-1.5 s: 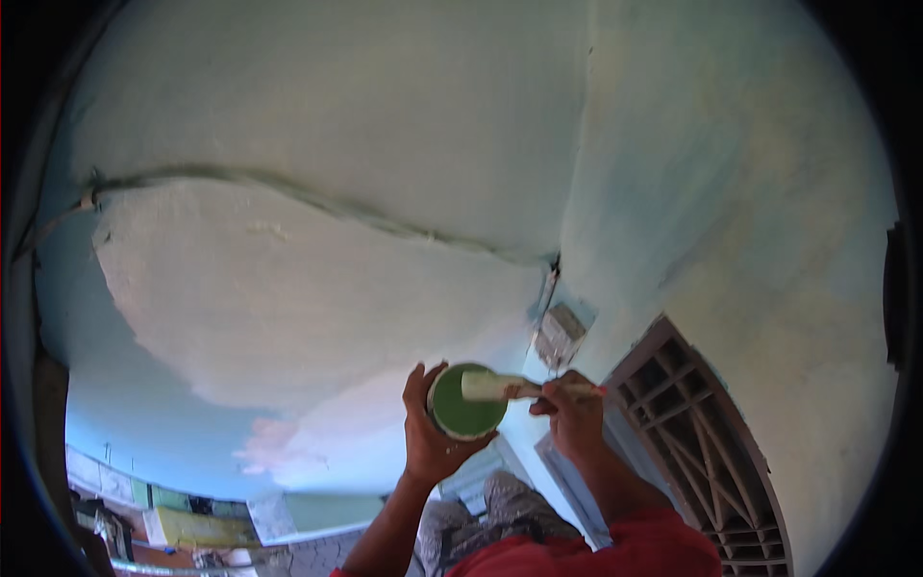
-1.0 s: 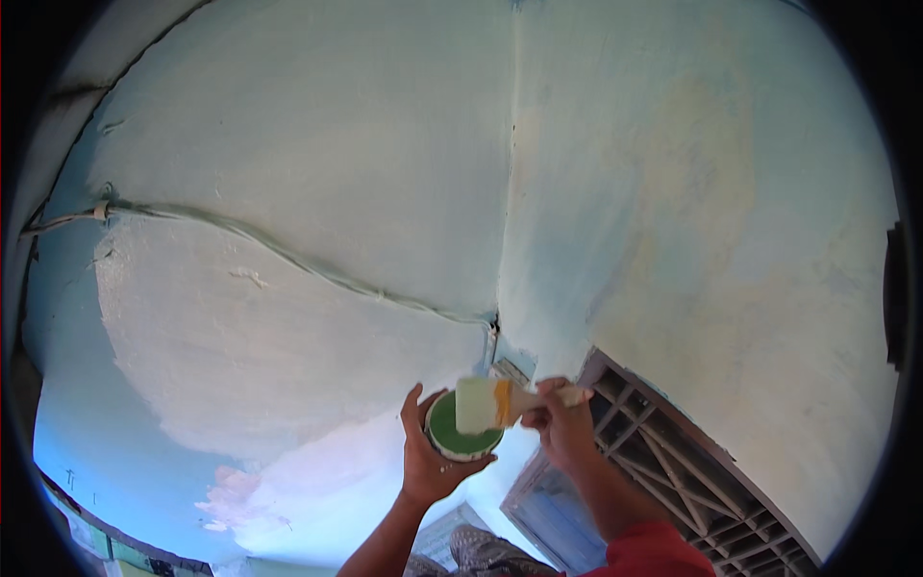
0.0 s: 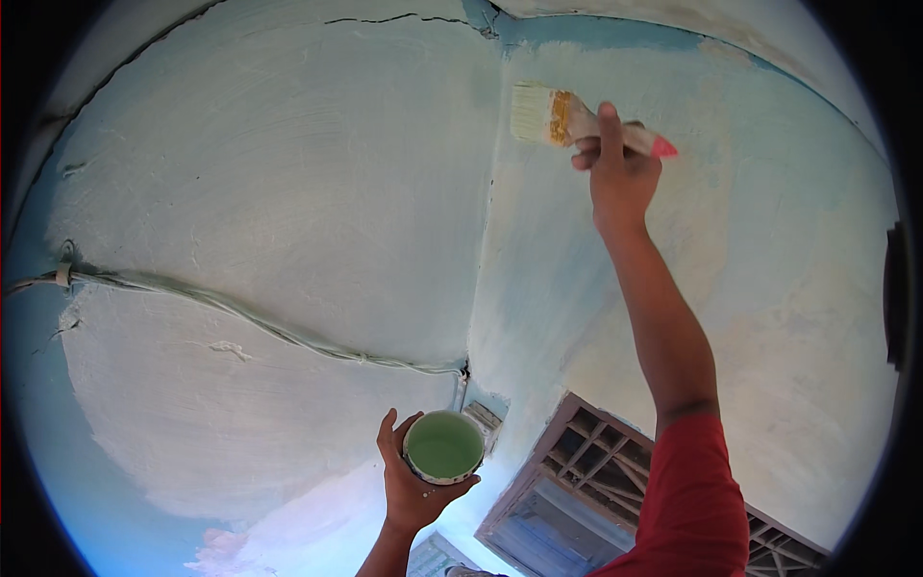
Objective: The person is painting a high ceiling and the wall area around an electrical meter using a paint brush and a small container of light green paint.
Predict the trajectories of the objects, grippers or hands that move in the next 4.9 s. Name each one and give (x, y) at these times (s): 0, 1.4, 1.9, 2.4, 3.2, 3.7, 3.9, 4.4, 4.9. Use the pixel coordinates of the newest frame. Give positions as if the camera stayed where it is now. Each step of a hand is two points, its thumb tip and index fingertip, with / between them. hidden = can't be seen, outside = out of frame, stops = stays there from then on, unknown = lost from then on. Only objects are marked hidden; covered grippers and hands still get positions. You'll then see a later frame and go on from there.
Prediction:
small round container of green paint: hidden (461, 456) (465, 457) (463, 449) (460, 442) (469, 440) (468, 440) (461, 437) (456, 442)
paint brush with pink-tipped handle: (583, 123) (575, 26) (543, 14) (700, 25) (528, 18) (497, 22) (495, 35) (497, 43) (500, 78)
right hand: (602, 106)/(596, 131) (569, 18)/(579, 30) (530, 7)/(548, 20) (693, 19)/(698, 22) (519, 18)/(533, 22) (500, 34)/(502, 32) (495, 51)/(499, 47) (493, 61)/(496, 56) (496, 95)/(497, 89)

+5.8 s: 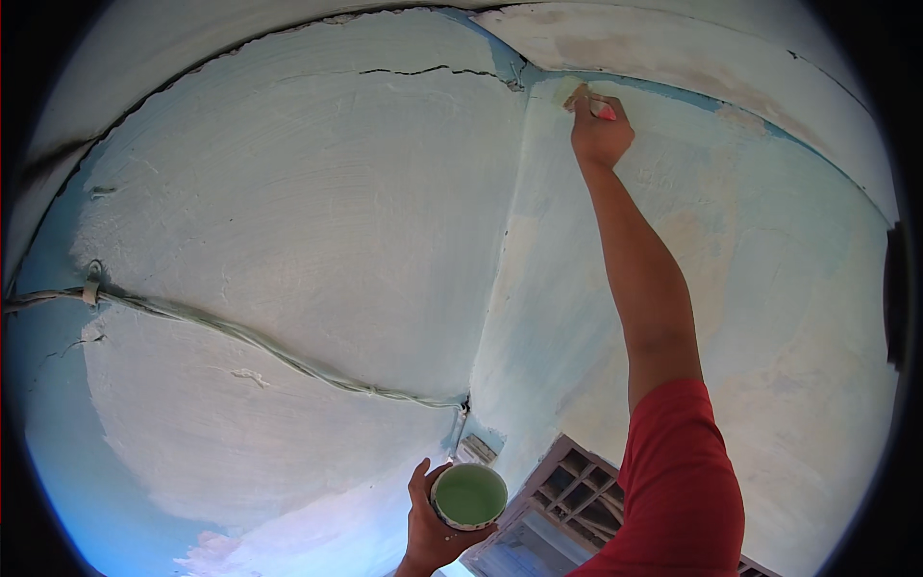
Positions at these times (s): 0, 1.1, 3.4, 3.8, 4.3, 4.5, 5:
small round container of green paint: (469, 496) (481, 496) (503, 503) (497, 501) (487, 508) (499, 504) (490, 515)
paint brush with pink-tipped handle: (588, 102) (613, 107) (702, 141) (786, 181) (816, 209) (756, 160) (731, 166)
left hand: (498, 528)/(426, 462) (509, 527)/(442, 459) (525, 543)/(462, 459) (517, 539)/(458, 453) (509, 547)/(446, 463) (519, 542)/(460, 457) (515, 551)/(449, 474)
right hand: (578, 96)/(587, 99) (614, 102)/(623, 105) (712, 135)/(711, 145) (792, 174)/(790, 182) (821, 203)/(818, 212) (767, 161)/(766, 165) (734, 166)/(736, 167)

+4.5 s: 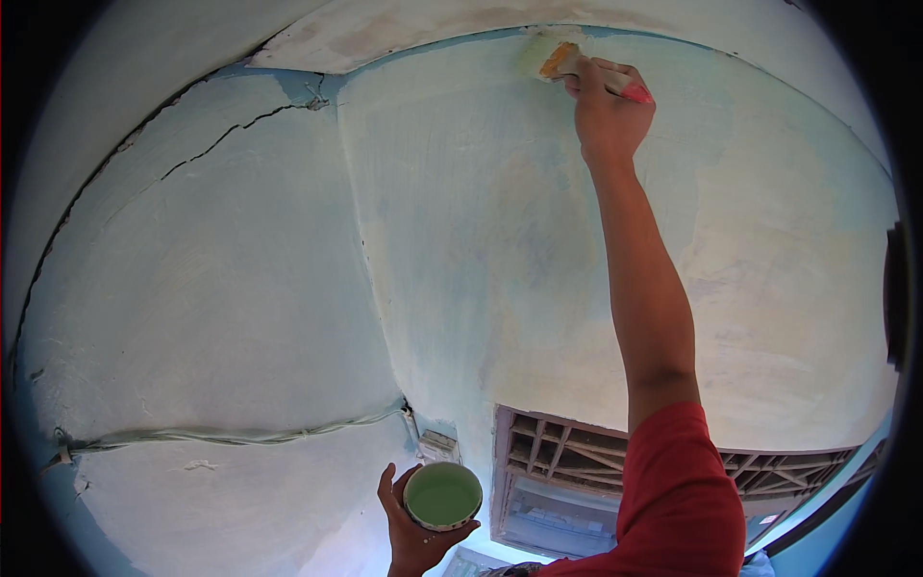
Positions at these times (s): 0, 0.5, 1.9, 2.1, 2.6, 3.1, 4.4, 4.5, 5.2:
small round container of green paint: (443, 496) (441, 509) (427, 515) (428, 515) (438, 510) (438, 506) (404, 523) (405, 525) (387, 545)
paint brush with pink-tipped handle: (581, 68) (540, 88) (387, 117) (590, 116) (444, 142) (689, 134) (336, 100) (342, 136) (348, 149)
left hand: (479, 524)/(389, 467) (480, 534)/(389, 484) (467, 534)/(378, 495) (466, 538)/(379, 491) (477, 534)/(388, 487) (472, 535)/(386, 480) (448, 537)/(350, 513) (450, 538)/(351, 514) (436, 558)/(332, 538)
right hand: (594, 64)/(597, 68) (542, 86)/(548, 86) (374, 118)/(383, 114) (595, 109)/(598, 107) (438, 145)/(440, 139) (702, 132)/(700, 133) (346, 117)/(337, 111) (348, 155)/(341, 150) (344, 156)/(348, 149)

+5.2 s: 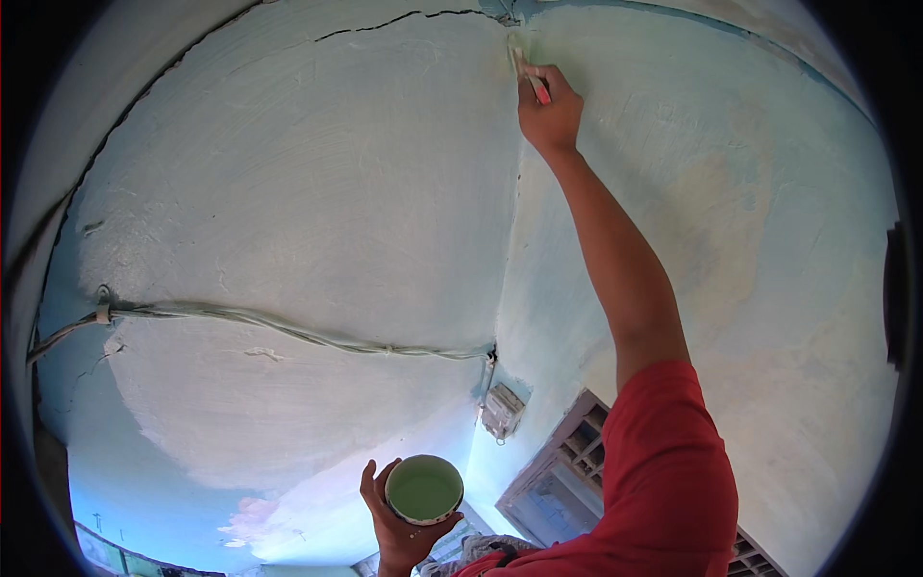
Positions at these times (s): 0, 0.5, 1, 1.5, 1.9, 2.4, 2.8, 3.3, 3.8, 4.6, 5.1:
small round container of green paint: (424, 489) (413, 490) (417, 490) (416, 494) (404, 496) (418, 495) (414, 504) (409, 514) (413, 514) (405, 510) (416, 508)
paint brush with pink-tipped handle: (529, 72) (508, 149) (506, 149) (500, 11) (489, 11) (436, 10) outside (461, 22) (482, 52) (514, 20) (520, 45)
left hand: (463, 518)/(372, 463) (453, 518)/(359, 463) (456, 517)/(361, 460) (457, 520)/(359, 467) (446, 520)/(344, 471) (459, 519)/(359, 468) unknown
right hand: (523, 78)/(529, 73) (506, 168)/(511, 157) (499, 169)/(504, 154) (489, 16)/(498, 11) (490, 10)/(497, 4) (437, 23)/(437, 12) (411, 15)/outside (459, 31)/(455, 21) (483, 60)/(486, 52) (515, 23)/(517, 18) (512, 50)/(515, 43)

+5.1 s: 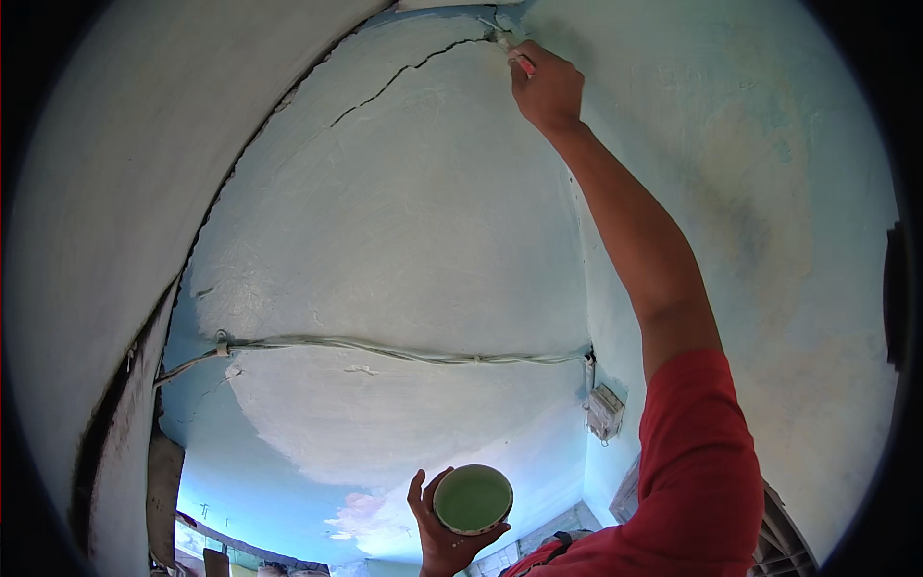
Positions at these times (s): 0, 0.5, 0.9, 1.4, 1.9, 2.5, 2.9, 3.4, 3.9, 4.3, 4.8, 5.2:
small round container of green paint: (473, 499) (464, 503) (456, 506) (458, 502) (469, 496) (454, 519) (459, 498) (426, 509) (448, 504) (480, 489) (487, 490) (488, 484)
paint brush with pink-tipped handle: (515, 53) (527, 30) (539, 29) (521, 68) (482, 81) (564, 81) (317, 279) (510, 164) (518, 105) (534, 76) (533, 44) (560, 158)
right hand: (511, 61)/(509, 53) (524, 36)/(531, 33) (535, 35)/(540, 30) (512, 69)/(514, 63) (478, 89)/(477, 80) (557, 78)/(563, 78) (328, 290)/(322, 285) (507, 174)/(505, 167) (517, 113)/(510, 106) (542, 86)/(530, 79) (519, 43)/(516, 25) (558, 181)/(547, 166)

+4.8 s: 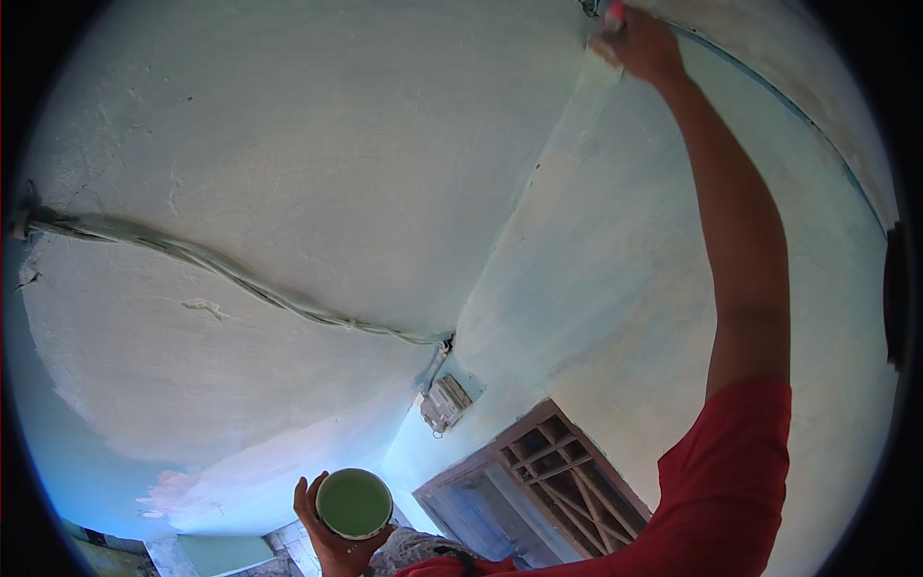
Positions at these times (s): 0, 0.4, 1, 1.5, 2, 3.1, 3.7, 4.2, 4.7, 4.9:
small round container of green paint: (353, 503) (356, 498) (368, 501) (360, 509) (379, 501) (375, 513) (382, 513) (384, 520) (387, 505) (385, 503)
paint brush with pink-tipped handle: (610, 40) (552, 146) (647, 34) (520, 252) (619, 147) (538, 334) (671, 238) (635, 66) (858, 220) (836, 177)
left hand: (395, 531)/(301, 479) (397, 528)/(303, 471) (408, 530)/(319, 477) (401, 536)/(308, 483) (415, 532)/(328, 473) (411, 542)/(319, 482) (416, 545)/(330, 483) (419, 551)/(331, 491) (418, 540)/(337, 471) (417, 536)/(335, 469)
right hand: (601, 30)/(611, 17) (535, 167)/(532, 146) (637, 44)/(646, 43) (519, 264)/(524, 256) (617, 165)/(608, 158) (537, 342)/(539, 340) (664, 259)/(660, 247) (623, 60)/(635, 57) (847, 194)/(853, 199) (829, 166)/(836, 170)

